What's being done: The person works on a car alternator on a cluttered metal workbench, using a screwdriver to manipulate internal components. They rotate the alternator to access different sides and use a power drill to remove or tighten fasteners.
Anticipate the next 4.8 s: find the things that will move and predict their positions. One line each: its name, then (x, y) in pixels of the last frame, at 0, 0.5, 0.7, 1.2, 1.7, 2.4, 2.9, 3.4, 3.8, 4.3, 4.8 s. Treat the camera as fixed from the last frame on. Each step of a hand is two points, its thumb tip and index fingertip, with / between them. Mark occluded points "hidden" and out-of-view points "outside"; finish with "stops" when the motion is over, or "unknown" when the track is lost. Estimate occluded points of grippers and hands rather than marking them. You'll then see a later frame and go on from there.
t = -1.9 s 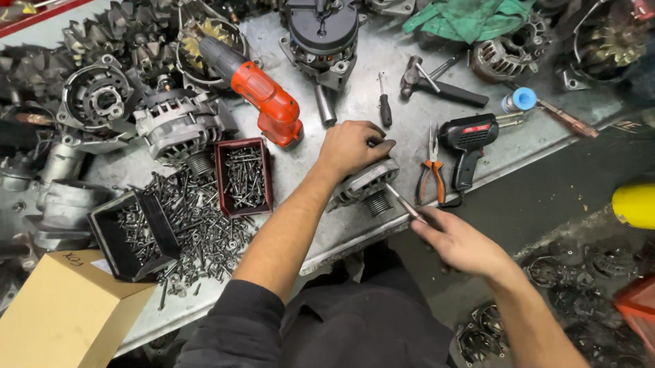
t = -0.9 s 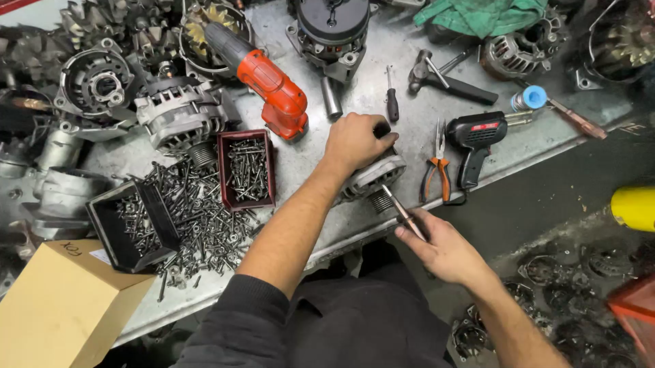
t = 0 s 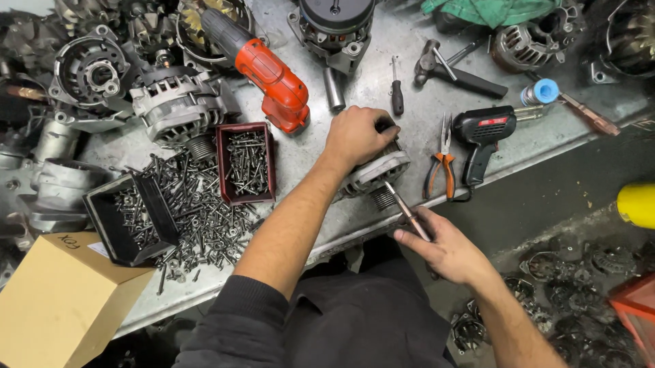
silver alternator with ribbed pulley: (376, 169) (375, 167) (374, 167) (377, 169) (366, 168) (362, 169) (385, 167) (385, 178) (389, 177) (382, 183) (386, 176)
long screwdriver with reddish-brown handle: (414, 222) (415, 221) (414, 222) (415, 220) (409, 207) (407, 205) (436, 229) (439, 232) (434, 232) (431, 233) (421, 224)
left hand: (393, 132)/(389, 127) (393, 130)/(389, 126) (393, 131)/(388, 127) (395, 134)/(388, 128) (380, 136)/(373, 128) (373, 135)/(362, 130) (407, 128)/(391, 124) (414, 174)/(406, 147) (419, 174)/(411, 148) (422, 166)/(408, 151) (415, 179)/(407, 143)
right hand: (402, 232)/(404, 228) (404, 233)/(405, 230) (402, 232)/(404, 231) (402, 235)/(410, 238) (405, 220)/(404, 219) (401, 223)/(411, 219) (441, 253)/(443, 253) (446, 252)/(440, 241) (445, 252)/(438, 245) (437, 248)/(431, 252) (424, 236)/(415, 242)

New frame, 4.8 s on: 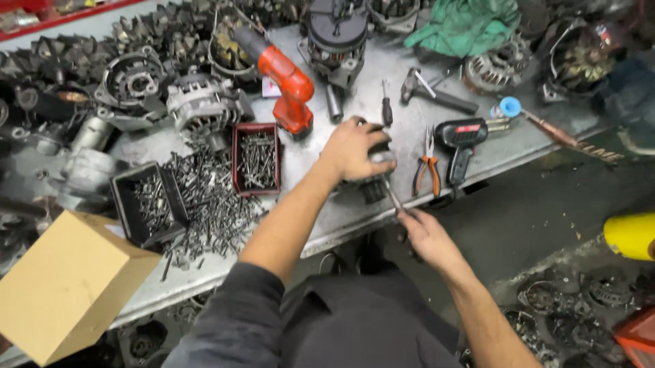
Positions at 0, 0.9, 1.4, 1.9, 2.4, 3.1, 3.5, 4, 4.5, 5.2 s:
silver alternator with ribbed pulley: (368, 167) (362, 156) (362, 153) (361, 155) (363, 157) (368, 156) (365, 153) (367, 153) (367, 150) (371, 143)
long screwdriver with reddish-brown handle: (399, 208) (402, 193) (393, 178) (389, 174) (386, 177) (387, 185) (392, 204) (427, 156) (404, 125) (394, 130)
left hand: (393, 167)/(386, 139) (392, 141)/(384, 129) (388, 133)/(381, 123) (390, 134)/(382, 124) (392, 134)/(383, 125) (391, 143)/(385, 128) (390, 149)/(385, 127) (390, 151)/(385, 129) (389, 155)/(385, 131) (392, 151)/(385, 128)
right hand: (401, 216)/(395, 226) (405, 216)/(409, 228) (395, 196)/(396, 205) (389, 188)/(391, 200) (382, 190)/(390, 203) (378, 198)/(384, 209) (391, 223)/(392, 230) (415, 176)/(426, 176) (400, 143)/(410, 141) (414, 145)/(412, 139)

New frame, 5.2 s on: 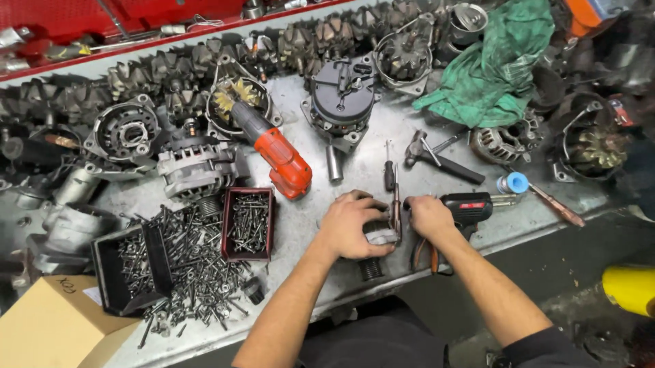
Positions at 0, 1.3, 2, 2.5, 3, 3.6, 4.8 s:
left hand: (392, 250)/(386, 220) (393, 247)/(386, 219) (389, 248)/(381, 220) (384, 244)/(374, 219) (385, 220)/(375, 215) (381, 220)/(375, 218) (393, 243)/(378, 219)
right hand: (415, 215)/(413, 206) (427, 267)/(424, 263) (411, 286)/(409, 280) (408, 283)/(403, 271) (488, 211)/(477, 203) (426, 226)/(427, 209) (388, 256)/(366, 273)

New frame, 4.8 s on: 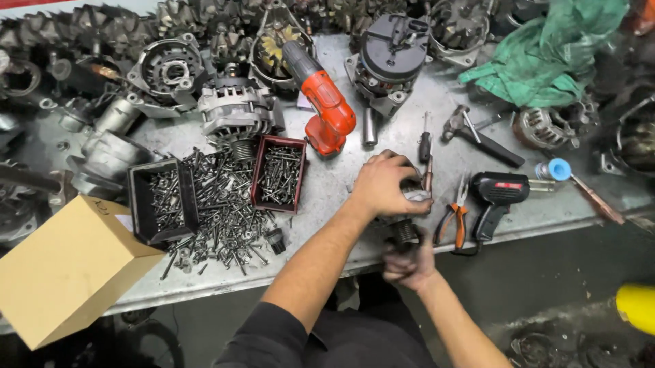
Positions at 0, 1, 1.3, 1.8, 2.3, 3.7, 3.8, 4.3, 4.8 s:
silver alternator with ribbed pulley: (397, 202) (395, 209) (394, 207) (396, 207) (399, 202) (396, 186) (395, 185) stops
long screwdriver with reddish-brown handle: (429, 178) (429, 178) (429, 178) (424, 175) (464, 248) (453, 208) (449, 203) (447, 192) (436, 210)
left hand: (429, 210)/(414, 186) (427, 206)/(412, 186) (417, 184)/(407, 186) (427, 198)/(411, 179) (426, 204)/(418, 179) (414, 141)/(410, 152) (408, 137)/(409, 151) (406, 138)/(403, 159) (404, 135)/(403, 158)
right hand: (415, 229)/(390, 243) (399, 229)/(391, 240) (417, 225)/(418, 228) (425, 185)/(433, 188) (464, 267)/(470, 257) (452, 225)/(452, 206) (454, 222)/(454, 203) (454, 218)/(454, 199) (441, 228)/(443, 207)

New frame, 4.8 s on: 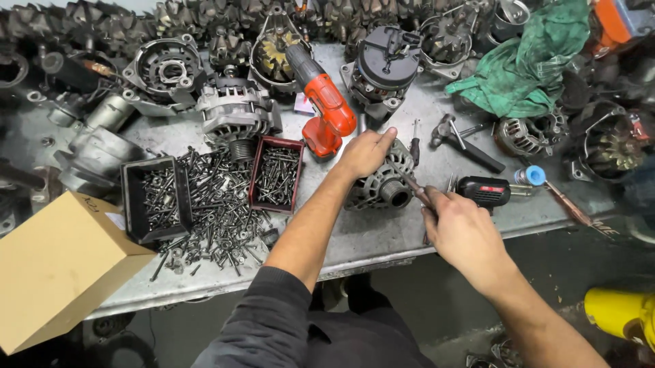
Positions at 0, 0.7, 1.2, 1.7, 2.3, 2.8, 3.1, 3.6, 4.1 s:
long screwdriver with reddish-brown handle: (422, 195) (418, 196) (417, 181) (427, 204) (411, 183) (423, 197) (442, 199) (434, 201) (449, 209)
left hand: (391, 131)/(389, 155) (391, 129)/(386, 158) (395, 136)/(391, 156) (394, 135)/(389, 158) (402, 144)/(394, 156) (402, 147)/(393, 160) (397, 143)/(385, 159) (406, 148)/(394, 167) (409, 153)/(392, 170)
right hand: (426, 215)/(427, 196) (424, 216)/(427, 196) (428, 204)/(434, 192) (433, 220)/(432, 204) (427, 195)/(429, 192) (433, 213)/(438, 207) (448, 219)/(456, 213) (438, 222)/(441, 208) (455, 234)/(454, 221)

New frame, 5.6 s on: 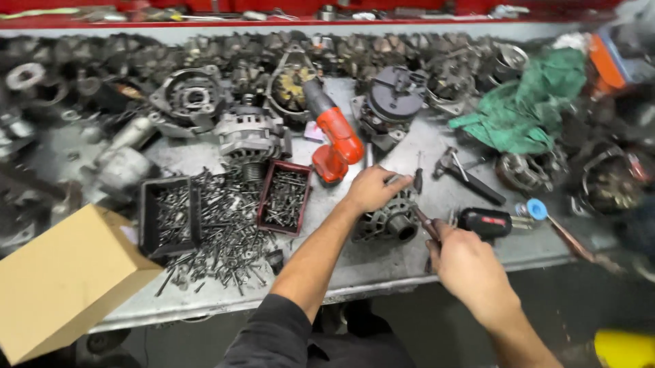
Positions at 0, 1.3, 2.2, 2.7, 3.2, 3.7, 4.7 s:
silver alternator with ribbed pulley: (387, 211) (389, 218) (394, 232) (396, 232) (395, 229) (399, 238) (397, 237)
left hand: (407, 180)/(390, 189) (413, 210)/(405, 197) (408, 245)/(415, 225) (412, 240)/(418, 218) (418, 241)/(418, 221) (423, 245)/(419, 224) (410, 261)/(392, 210)
right hand: (435, 249)/(438, 233) (408, 297)/(403, 256) (422, 245)/(436, 232) (393, 272)/(386, 265) (406, 264)/(388, 275) (403, 267)/(398, 266) (400, 275)/(395, 281)

